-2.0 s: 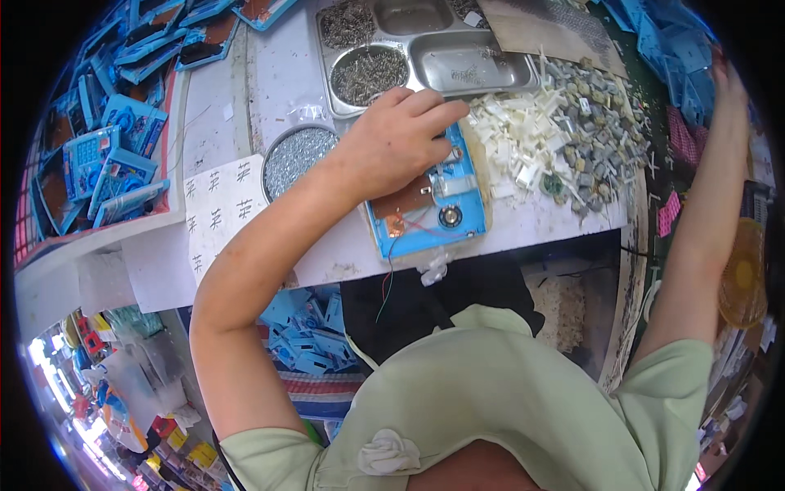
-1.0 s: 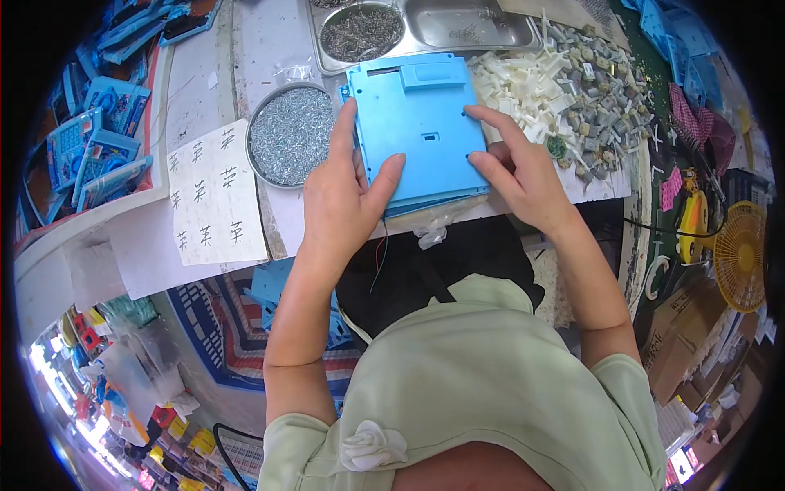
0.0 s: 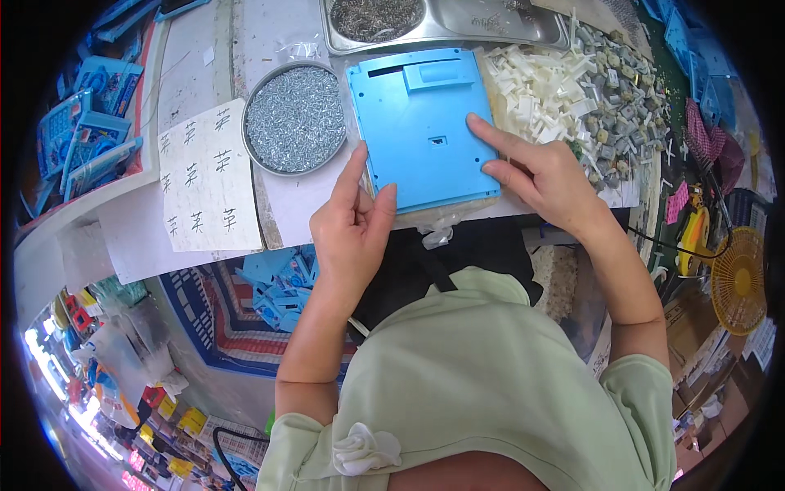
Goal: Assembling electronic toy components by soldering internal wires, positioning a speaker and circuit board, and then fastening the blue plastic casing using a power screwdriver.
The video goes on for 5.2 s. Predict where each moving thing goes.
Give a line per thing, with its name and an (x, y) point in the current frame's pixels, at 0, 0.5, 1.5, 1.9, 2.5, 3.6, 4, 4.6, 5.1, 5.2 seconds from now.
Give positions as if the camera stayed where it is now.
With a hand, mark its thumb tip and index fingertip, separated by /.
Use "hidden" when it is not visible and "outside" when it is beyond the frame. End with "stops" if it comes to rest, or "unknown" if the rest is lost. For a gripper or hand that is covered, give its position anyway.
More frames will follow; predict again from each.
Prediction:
left hand: (389, 192)/(361, 148) (287, 147)/(280, 137) (322, 126)/(320, 130) (313, 148)/(309, 151) (299, 156)/(293, 159) (358, 99)/(342, 100) (347, 83)/(324, 88) (454, 171)/(473, 158) (313, 133)/(300, 121) (299, 130)/(286, 127)
right hand: (492, 165)/(472, 120) (489, 142)/(484, 121) (484, 50)/(489, 44) (478, 50)/(483, 44) (474, 37)/(477, 34) (511, 131)/(485, 108) (532, 117)/(516, 99) (567, 151)/(565, 135) (614, 40)/(615, 2) unknown

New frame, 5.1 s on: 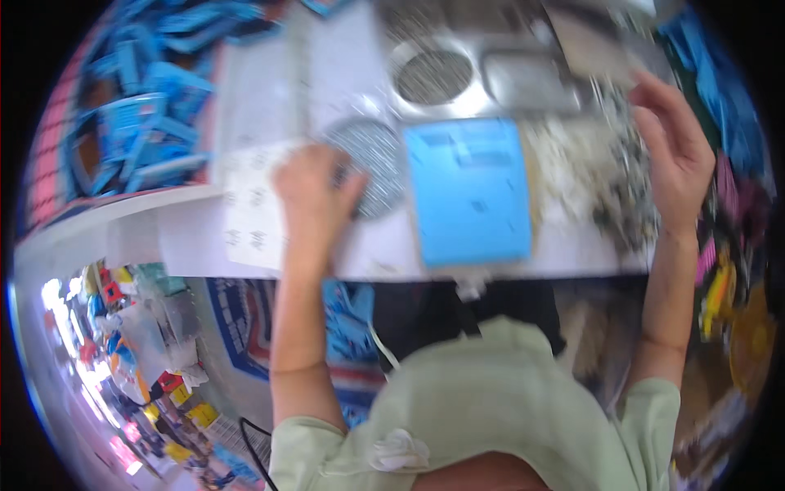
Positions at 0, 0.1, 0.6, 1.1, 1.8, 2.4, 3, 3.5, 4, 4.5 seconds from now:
gray power screwdriver: hidden outside outside (637, 303) (577, 217) (639, 300) (626, 311) (604, 295) (600, 191) (588, 65)
left hand: (372, 182)/(362, 170) (360, 176)/(349, 172) (360, 137)/(354, 137) (471, 242)/(471, 236) (378, 171)/(371, 159) (343, 146)/(341, 142) (433, 199)/(423, 194) (468, 224)/(447, 214) (464, 227)/(444, 221) (465, 230)/(445, 224)
right hand: (632, 112)/(634, 72) (613, 11)/outside outside (610, 330)/(616, 238) (563, 268)/(564, 193) (587, 306)/(601, 252) (548, 307)/(572, 275) (516, 281)/(553, 257) (521, 198)/(546, 184) (532, 83)/(535, 81)

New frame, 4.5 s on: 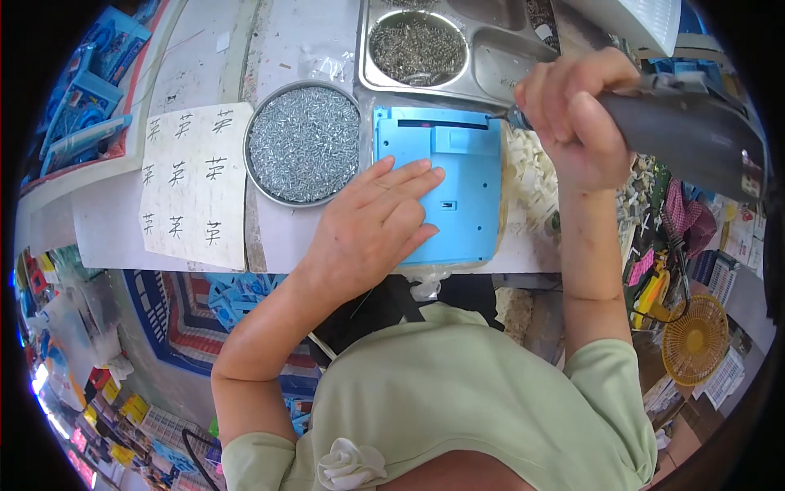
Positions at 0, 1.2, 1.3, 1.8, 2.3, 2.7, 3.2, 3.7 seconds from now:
gray power screwdriver: (656, 125) (606, 285) (589, 285) (586, 146) (515, 38) (549, 77) (543, 47) (558, 117)
left hand: (427, 229)/(408, 222) (435, 218)/(419, 213) (431, 221)/(414, 214) (378, 190)/(361, 185) (430, 226)/(406, 225) (426, 221)/(408, 225) (401, 205)/(376, 207) (393, 161)/(369, 178)
right hand: (578, 106)/(575, 100) (588, 355)/(586, 258) (579, 348)/(571, 250) (564, 137)/(520, 65) (390, 56)/(405, 60) (421, 74)/(439, 80) (480, 52)/(417, 22) (605, 130)/(497, 47)

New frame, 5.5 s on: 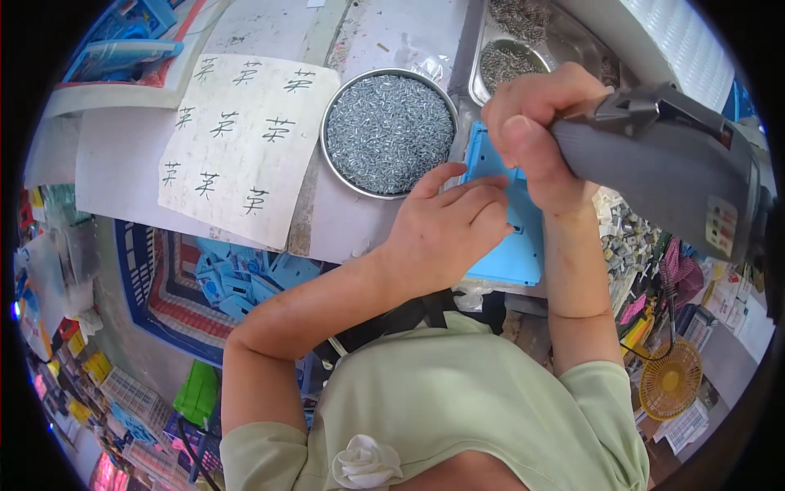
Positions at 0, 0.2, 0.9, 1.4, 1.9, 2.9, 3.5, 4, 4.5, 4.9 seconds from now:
gray power screwdriver: (650, 160) (665, 152) (634, 142) (653, 180) (685, 298) (604, 348) (621, 377) (617, 417) (563, 460) (551, 455)
left hand: (495, 231)/(484, 223) (495, 226)/(488, 218) (498, 228)/(493, 216) (497, 225)/(491, 210) (498, 227)/(487, 218) (394, 135)/(382, 132) (381, 129)/(369, 130) (441, 242)/(446, 239) (446, 256)/(480, 240) (456, 261)/(478, 240)
right hand: (500, 115)/(529, 117) (553, 115)/(563, 118) (511, 131)/(523, 117) (527, 156)/(538, 147) (666, 308)/(676, 235) (492, 284)/(516, 248) (544, 325)/(551, 276) (582, 428)/(592, 359) (498, 371)/(518, 326) (445, 345)/(470, 327)

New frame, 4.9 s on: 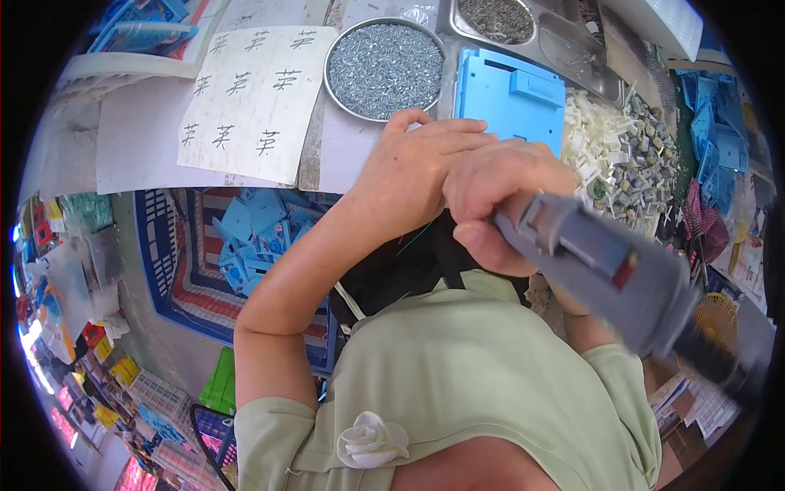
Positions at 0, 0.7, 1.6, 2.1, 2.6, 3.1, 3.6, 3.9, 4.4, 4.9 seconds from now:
blue plastic back cover: (509, 119) (521, 119) (273, 186) hidden hidden hidden hidden hidden hidden hidden
gray power screwdriver: (601, 270) (702, 146) (748, 229) (724, 140) (727, 132) hidden hidden hidden hidden hidden
blue toy casing with circuit board and loose wires: (147, 37) (147, 37) (147, 37) (147, 37) (161, 45) hidden (565, 163) (521, 144) (499, 138) (497, 126)
left hand: (466, 182)/(485, 158) (504, 161)/(534, 140) (237, 204)/(210, 189) (234, 131)/(219, 104) (145, 29)/(145, 23) unknown
right hand: (453, 229)/(478, 207) (633, 117)/(634, 88) (724, 205)/(724, 171) (687, 123)/(672, 91) (697, 134)/(709, 91) (577, 192)/(567, 136) (677, 200)/(590, 94) (576, 155)/(572, 127) (535, 182)/(533, 169) (524, 177)/(525, 162)

